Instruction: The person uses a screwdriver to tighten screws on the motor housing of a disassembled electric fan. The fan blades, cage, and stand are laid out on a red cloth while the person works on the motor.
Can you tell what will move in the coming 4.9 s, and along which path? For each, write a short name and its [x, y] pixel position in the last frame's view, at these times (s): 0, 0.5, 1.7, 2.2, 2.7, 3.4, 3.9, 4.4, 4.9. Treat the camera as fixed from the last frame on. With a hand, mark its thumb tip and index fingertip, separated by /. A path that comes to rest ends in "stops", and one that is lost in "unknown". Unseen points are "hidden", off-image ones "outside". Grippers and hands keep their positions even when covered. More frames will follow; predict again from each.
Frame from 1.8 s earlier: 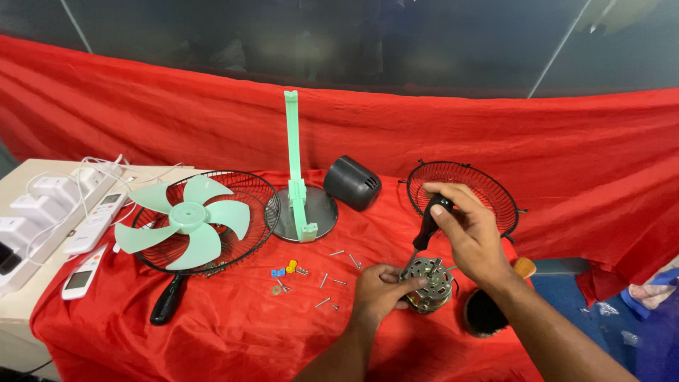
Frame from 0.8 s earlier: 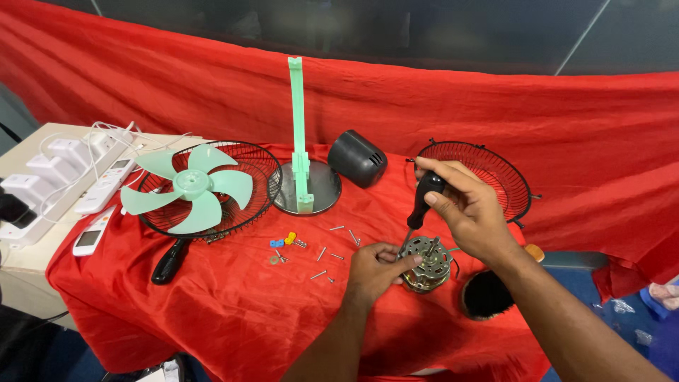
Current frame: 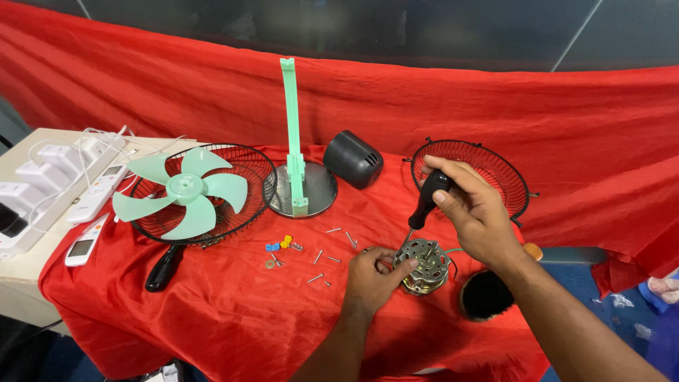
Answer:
right hand: [436, 195]/[428, 162] [435, 194]/[429, 165] [421, 203]/[427, 169] [436, 201]/[436, 165] [447, 201]/[437, 170] [447, 201]/[437, 171] [438, 202]/[439, 165] [435, 202]/[432, 166] [416, 206]/[424, 175]

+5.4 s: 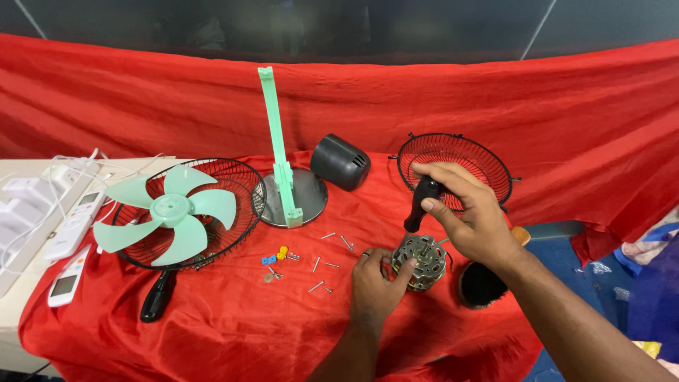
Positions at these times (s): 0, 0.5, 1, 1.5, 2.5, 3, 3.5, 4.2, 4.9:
black-handled screwdriver: [418, 210] [410, 211] [411, 212] [414, 213] [412, 216] [406, 219] [415, 222] [417, 220] [410, 217]
right hand: [423, 206]/[417, 168] [417, 196]/[408, 168] [411, 207]/[413, 172] [423, 210]/[413, 171] [415, 210]/[413, 181] [410, 218]/[399, 187] [418, 224]/[411, 192] [415, 215]/[413, 188] [412, 214]/[402, 182]

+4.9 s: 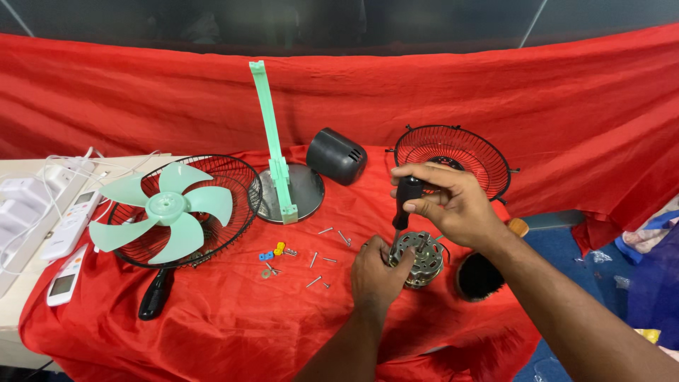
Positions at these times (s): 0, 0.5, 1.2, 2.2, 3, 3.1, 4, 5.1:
black-handled screwdriver: [404, 208] [411, 217] [425, 197] [412, 212] [403, 215] [404, 215] [397, 218] [402, 211]
right hand: [406, 206]/[395, 173] [405, 206]/[412, 177] [427, 190]/[433, 148] [414, 210]/[409, 169] [411, 215]/[404, 173] [411, 213]/[406, 172] [408, 220]/[395, 186] [406, 212]/[398, 178]

